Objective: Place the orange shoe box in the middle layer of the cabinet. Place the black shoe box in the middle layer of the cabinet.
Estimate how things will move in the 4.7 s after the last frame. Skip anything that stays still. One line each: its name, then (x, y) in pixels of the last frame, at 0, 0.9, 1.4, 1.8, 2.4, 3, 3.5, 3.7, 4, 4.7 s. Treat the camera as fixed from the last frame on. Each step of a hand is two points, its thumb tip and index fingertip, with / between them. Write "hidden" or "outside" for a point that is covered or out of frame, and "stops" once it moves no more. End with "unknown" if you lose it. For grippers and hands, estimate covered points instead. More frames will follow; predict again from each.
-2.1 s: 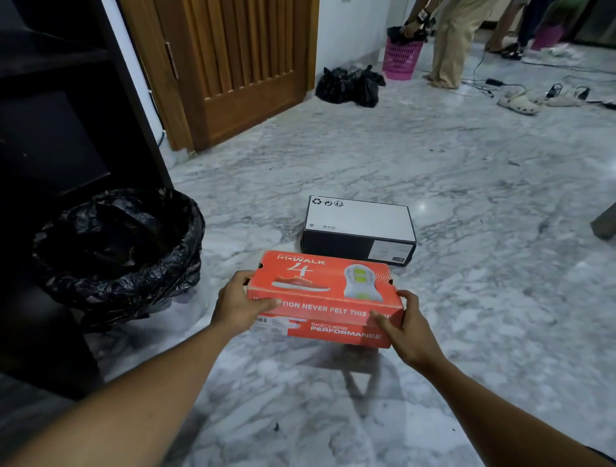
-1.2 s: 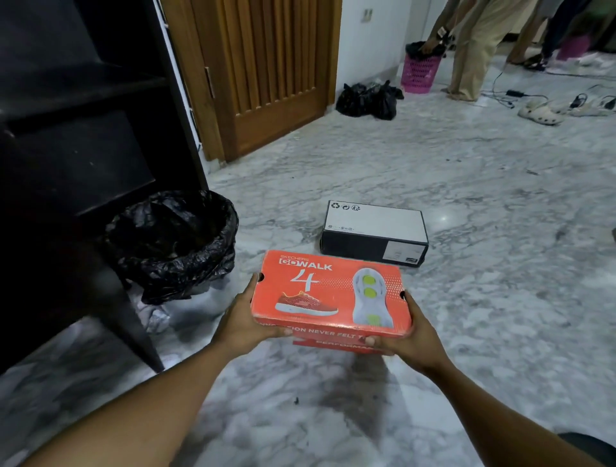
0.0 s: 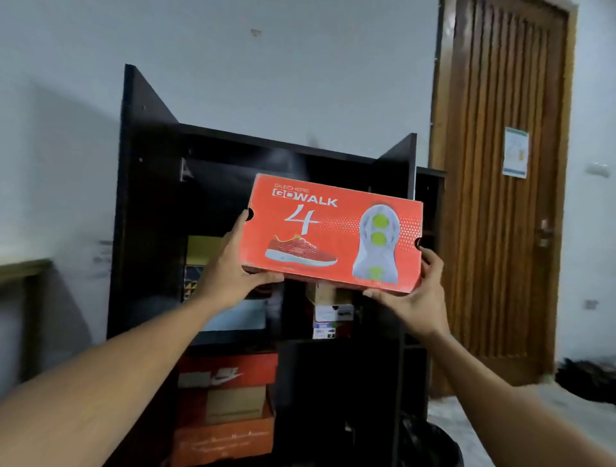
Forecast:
orange Skechers shoe box: (333, 234) (239, 221) (233, 221) (234, 222) (241, 223) stops
left hand: (285, 277)/(245, 209) (222, 233)/(204, 209) (220, 248)/(208, 227) (220, 254)/(207, 230) (239, 280)/(227, 260) (378, 309)/(365, 290) (539, 447)/(517, 419) outside outside outside
right hand: (368, 294)/(412, 248) (272, 238)/(282, 230) (254, 246)/(265, 232) (262, 248)/(267, 233) (275, 280)/(286, 264) (426, 332)/(443, 302) outside outside outside outside

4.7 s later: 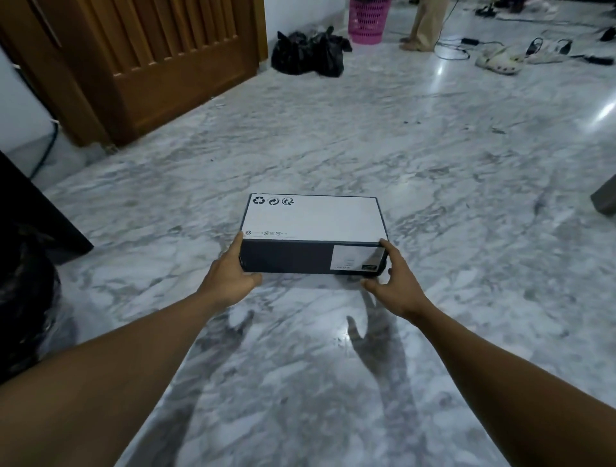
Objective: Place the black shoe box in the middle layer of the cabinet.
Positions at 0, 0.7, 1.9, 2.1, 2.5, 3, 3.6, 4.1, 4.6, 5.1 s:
black Onitsuka Tiger shoe box: (313, 234) (302, 267) (296, 293) (286, 320) outside hidden hidden hidden hidden hidden
left hand: (259, 272)/(241, 226) (248, 280)/(207, 235) (255, 339)/(228, 283) (240, 373)/(212, 297) outside unknown
right hand: (366, 280)/(379, 241) (361, 285)/(389, 244) (338, 338)/(367, 279) (336, 369)/(367, 300) outside/(423, 366) unknown

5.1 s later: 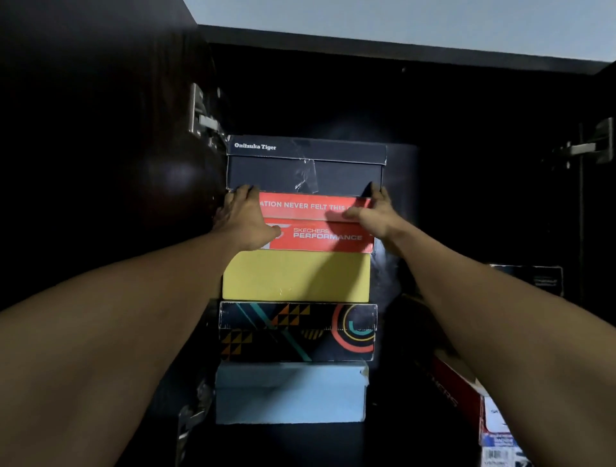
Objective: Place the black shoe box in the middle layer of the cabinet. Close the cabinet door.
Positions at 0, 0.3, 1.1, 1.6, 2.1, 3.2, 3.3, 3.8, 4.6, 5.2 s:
black Onitsuka Tiger shoe box: (306, 166) (305, 168) (310, 149) (310, 149) (310, 149) hidden hidden hidden hidden hidden
dark wooden cabinet door: (101, 193) (101, 193) (101, 193) (101, 193) (138, 329) (297, 320) (294, 315) (288, 311) (320, 330) (320, 330)
dark wooden cabinet door: (604, 231) (604, 231) (604, 231) (604, 231) (604, 231) (604, 231) (604, 231) (604, 231) (604, 231) (512, 340)
left hand: (284, 227)/(257, 183) (287, 234)/(256, 188) (308, 308)/(310, 228) unknown
right hand: (335, 211)/(368, 187) (333, 216)/(363, 193) (394, 278)/(418, 230) outside/(196, 402) unknown

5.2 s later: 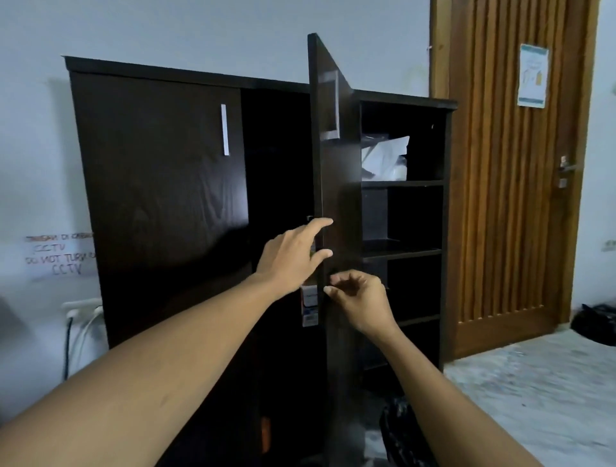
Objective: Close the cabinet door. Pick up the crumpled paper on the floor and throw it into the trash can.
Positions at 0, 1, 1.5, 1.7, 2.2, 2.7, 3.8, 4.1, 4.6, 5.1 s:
dark wooden cabinet door: (339, 260) (327, 242) (321, 404) stops
left hand: (331, 247)/(329, 213) (256, 275)/(251, 227) (237, 338)/(232, 289) (211, 448)/(199, 394) outside outside outside outside outside outside
right hand: (326, 289)/(329, 283) (270, 320)/(272, 285) (267, 360)/(270, 328) (266, 440)/(272, 402) outside outside outside outside outside outside

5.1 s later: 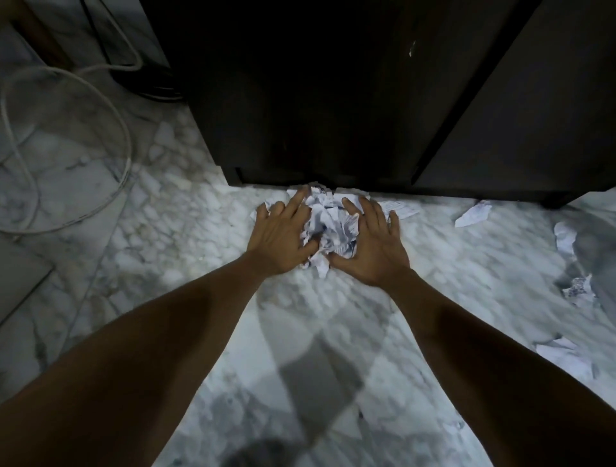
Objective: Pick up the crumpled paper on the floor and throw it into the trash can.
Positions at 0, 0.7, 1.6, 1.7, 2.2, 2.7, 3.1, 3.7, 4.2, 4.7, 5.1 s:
wad of white paper scraps: (310, 226) (314, 218) (315, 214) (316, 214) (324, 214) (320, 227) (302, 232) (319, 232) (314, 244) hidden hidden
wad of white paper scraps: (340, 228) (344, 222) (340, 222) (338, 228) (332, 226) (337, 228) (345, 228) (346, 227) (346, 257) (422, 421) hidden
left hand: (319, 236)/(307, 209) (308, 216)/(313, 202) (317, 219)/(316, 206) (317, 216)/(314, 210) (314, 219)/(317, 214) (316, 231)/(313, 227) (317, 229)/(306, 232) (317, 229)/(318, 222) (319, 245)/(311, 254) (325, 416)/(320, 436) unknown
right hand: (324, 253)/(348, 198) (342, 236)/(347, 193) (327, 232)/(342, 213) (321, 241)/(341, 216) (338, 230)/(326, 212) (336, 230)/(337, 225) (341, 227)/(342, 220) (347, 225)/(352, 209) (339, 248)/(344, 252) (409, 395)/(402, 432) unknown

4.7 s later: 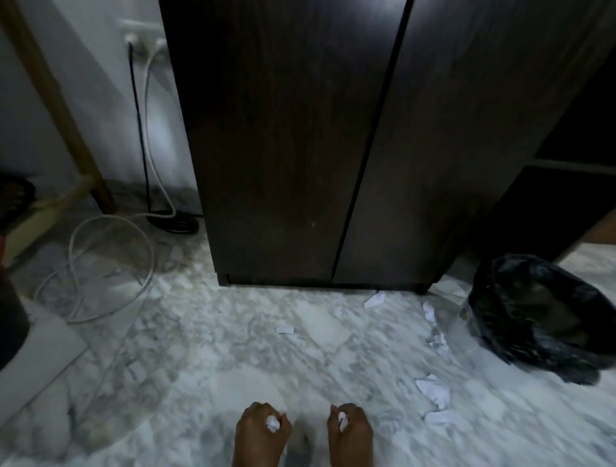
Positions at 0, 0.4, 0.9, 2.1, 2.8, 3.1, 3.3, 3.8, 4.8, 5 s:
wad of white paper scraps: (272, 423) (422, 321) (615, 228) hidden hidden hidden hidden hidden hidden hidden
wad of white paper scraps: (343, 420) outside outside (563, 329) hidden hidden hidden hidden hidden hidden
small bunch of white paper scraps: (434, 389) (434, 389) (434, 389) (434, 389) (404, 397) (394, 402) (399, 382) (407, 377) (409, 367) (413, 364)
left hand: (283, 418)/(280, 434) (443, 321)/(436, 338) outside (513, 226)/(500, 223) (307, 347)/(283, 328) (370, 364)/(352, 338) (396, 348)/(379, 331) (425, 330)/(419, 304) (419, 367)/(407, 348) (416, 365)/(415, 344)
right hand: (333, 400)/(332, 431) (586, 319)/(597, 349) outside (575, 233)/(565, 238) (390, 408)/(428, 369) (396, 388)/(431, 357) (401, 372)/(435, 336) (411, 359)/(439, 338) (429, 371)/(433, 348) (431, 371)/(431, 359)

